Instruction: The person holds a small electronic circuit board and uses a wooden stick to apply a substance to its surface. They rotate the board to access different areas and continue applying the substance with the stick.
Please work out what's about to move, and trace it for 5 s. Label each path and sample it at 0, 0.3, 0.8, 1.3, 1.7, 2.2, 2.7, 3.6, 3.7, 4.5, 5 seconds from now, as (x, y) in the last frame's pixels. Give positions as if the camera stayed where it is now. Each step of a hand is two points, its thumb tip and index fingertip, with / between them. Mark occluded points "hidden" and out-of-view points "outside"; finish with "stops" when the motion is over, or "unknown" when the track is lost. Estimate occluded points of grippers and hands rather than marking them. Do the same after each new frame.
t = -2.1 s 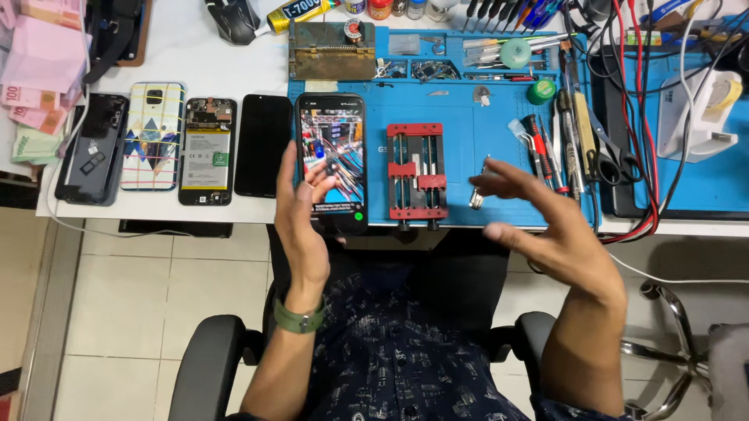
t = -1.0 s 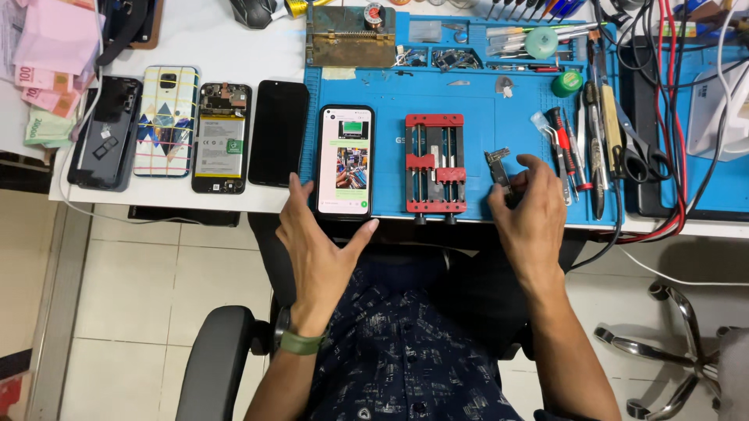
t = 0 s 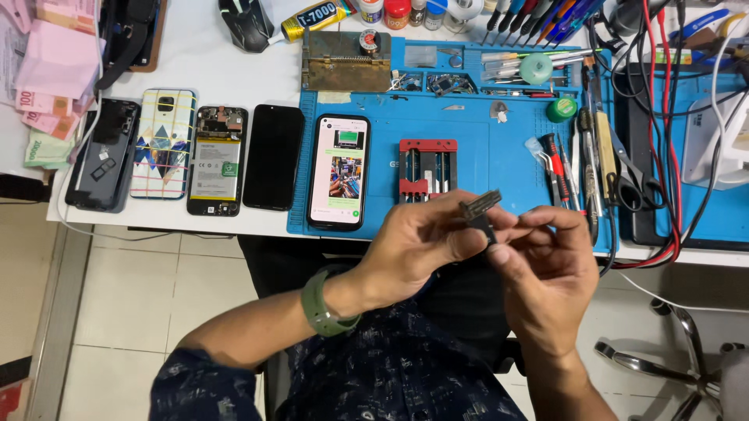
small phone circuit board: (482, 218) (524, 212) (570, 251) (563, 304) (569, 298) (592, 289) (598, 284) (596, 277) (595, 277) (568, 256) (605, 305)
left hand: (479, 240)/(503, 218) (523, 222)/(542, 199) (579, 273)/(576, 237) (581, 332)/(568, 284) (591, 320)/(578, 279) (608, 316)/(587, 257) (577, 296)/(563, 258) (560, 289)/(564, 261) (560, 289)/(567, 261) (565, 266)/(556, 206) (584, 286)/(599, 272)
right hand: (496, 250)/(531, 224) (542, 249)/(575, 229) (605, 286)/(631, 257) (608, 332)/(628, 302) (609, 323)/(628, 296) (646, 323)/(655, 294) (657, 306)/(647, 284) (644, 288)/(624, 262) (640, 288)/(625, 262) (652, 297)/(647, 261) (620, 316)/(622, 297)

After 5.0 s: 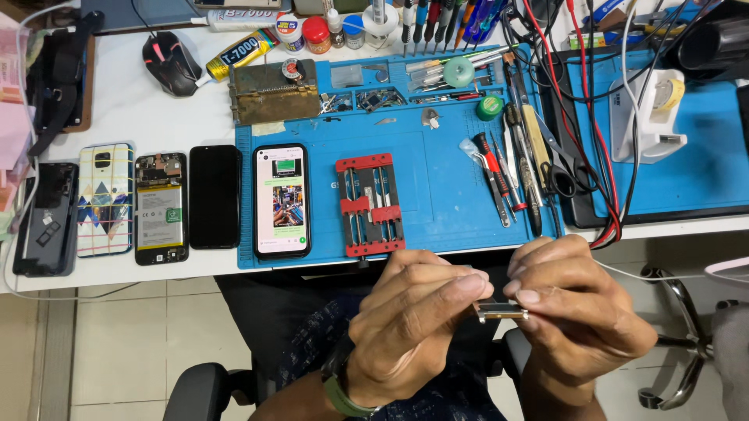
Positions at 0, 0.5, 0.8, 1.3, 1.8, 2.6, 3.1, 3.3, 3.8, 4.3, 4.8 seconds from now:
small phone circuit board: (500, 310) (496, 324) (512, 314) (490, 322) (484, 306) (476, 298) (479, 303) (481, 305) (488, 312) (493, 317) (487, 309)
left hand: (480, 292)/(474, 283) (478, 306)/(480, 296) (494, 315)/(492, 296) (490, 357)/(498, 300) (497, 339)/(486, 276) (490, 330)/(473, 270) (489, 331)/(477, 272) (492, 336)/(479, 274) (500, 344)/(486, 281) (499, 349)/(493, 291) (492, 333)/(486, 282)
right hand: (522, 316)/(524, 296) (510, 340)/(521, 323) (517, 325)/(539, 303) (499, 304)/(489, 295) (515, 313)/(595, 317) (489, 301)/(566, 288) (496, 303)/(566, 293) (499, 306)/(566, 298) (550, 329)/(578, 310) (515, 326)/(568, 319) (499, 317)/(566, 319)

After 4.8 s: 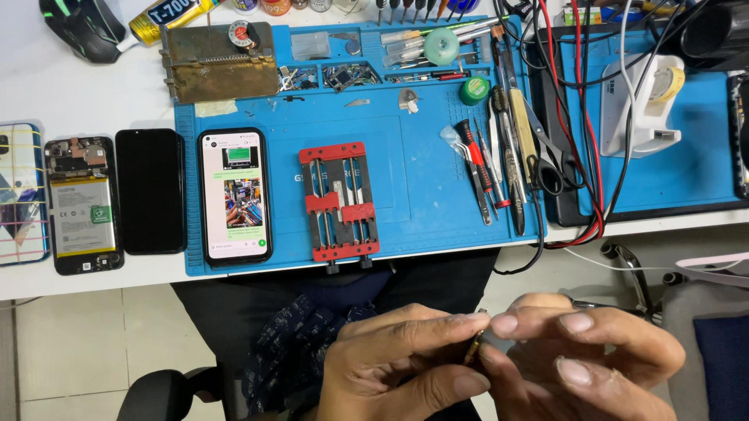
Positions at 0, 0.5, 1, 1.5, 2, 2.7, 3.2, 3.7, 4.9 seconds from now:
small phone circuit board: (474, 349) (475, 346) (480, 346) (474, 344) (476, 328) (451, 320) (439, 316) (458, 343) (458, 346)
left hand: (480, 380)/(474, 319) (481, 373)/(475, 312) (483, 382)/(480, 324) (481, 369)/(480, 316) (455, 341)/(463, 304) (415, 322)/(438, 303) (415, 311)/(426, 299) (429, 357)/(435, 331) (398, 363)/(376, 336)
right hand: (485, 350)/(571, 373) (485, 344)/(570, 376) (491, 355)/(564, 383) (535, 393)/(561, 348) (496, 347)/(508, 303) (468, 319)/(477, 305) (458, 318)/(466, 305) (474, 348)/(484, 322) (493, 346)/(502, 321)

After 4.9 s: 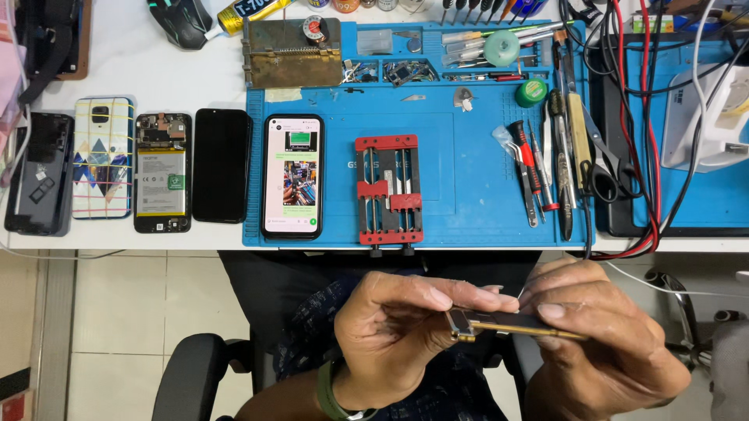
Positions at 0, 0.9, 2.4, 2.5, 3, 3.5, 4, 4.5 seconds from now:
small phone circuit board: (509, 325) (498, 319) (479, 312) (480, 317) (489, 317) (507, 341) (502, 331) (502, 325)
left hand: (453, 330)/(433, 305) (444, 325)/(442, 309) (466, 334)/(432, 307) (478, 348)/(433, 311) (474, 347)/(444, 322) (490, 367)/(467, 309) (483, 367)/(450, 289) (483, 361)/(443, 284)
right hand: (543, 332)/(552, 310) (530, 319)/(542, 302) (502, 324)/(525, 292) (504, 321)/(521, 283) (502, 322)/(501, 274) (535, 342)/(539, 295) (545, 342)/(554, 290) (549, 339)/(560, 296)

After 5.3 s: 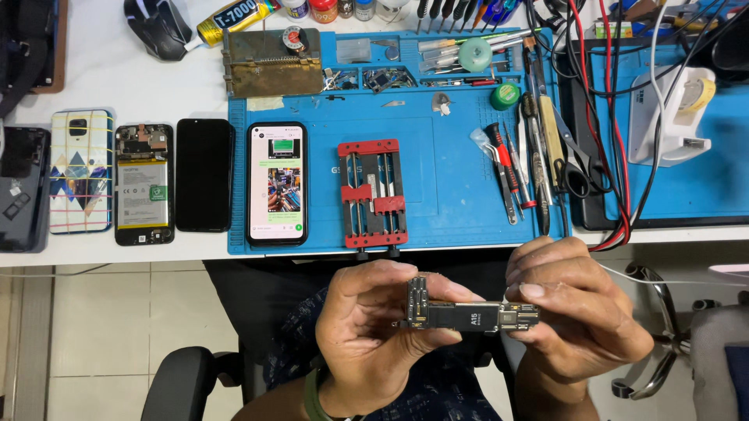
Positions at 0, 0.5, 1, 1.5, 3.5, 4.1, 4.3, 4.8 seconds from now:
small phone circuit board: (468, 316) (452, 291) (440, 274) (436, 268) (419, 235) (394, 262) (371, 264) (343, 287)
flat wooden stick: (552, 136) (552, 136) (552, 136) (552, 136) (552, 136) (552, 136) (545, 120) (561, 87)
left hand: (451, 332)/(405, 276) (446, 311)/(396, 258) (433, 293)/(386, 240) (431, 290)/(384, 235) outside (386, 271)/(385, 254) (370, 266)/(367, 258) (363, 297)/(338, 283)
right hand: (517, 327)/(533, 289) (493, 306)/(512, 271) (479, 286)/(500, 251) (470, 277)/(497, 251) (434, 250)/(455, 228) (441, 264)/(440, 230) (535, 116)/(534, 93) (560, 112)/(559, 82)

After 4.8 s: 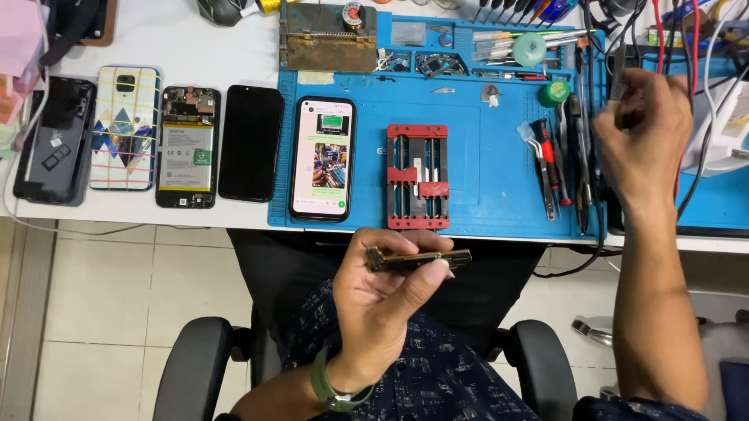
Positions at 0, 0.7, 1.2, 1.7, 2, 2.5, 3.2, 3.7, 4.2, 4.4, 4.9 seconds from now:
small phone circuit board: (418, 260) (421, 288) (433, 315) (431, 320) (431, 320) (434, 325) (436, 323) (438, 325) stops
left hand: (439, 271)/(412, 255) (452, 294)/(413, 280) (465, 325)/(432, 298) (465, 326)/(429, 302) (467, 327)/(427, 303) (469, 329)/(436, 309) (471, 326)/(439, 307) (472, 327)/(441, 309) (476, 330)/(443, 317) stops
right hand: (613, 114)/(616, 83) (549, 257)/(537, 234) (500, 308)/(497, 286) (496, 312)/(498, 290) (494, 315)/(499, 293) (488, 314)/(495, 291) (495, 312)/(500, 294) (497, 317)/(500, 297) (495, 316)/(498, 296) (490, 313)/(493, 295) (500, 316)/(501, 296)

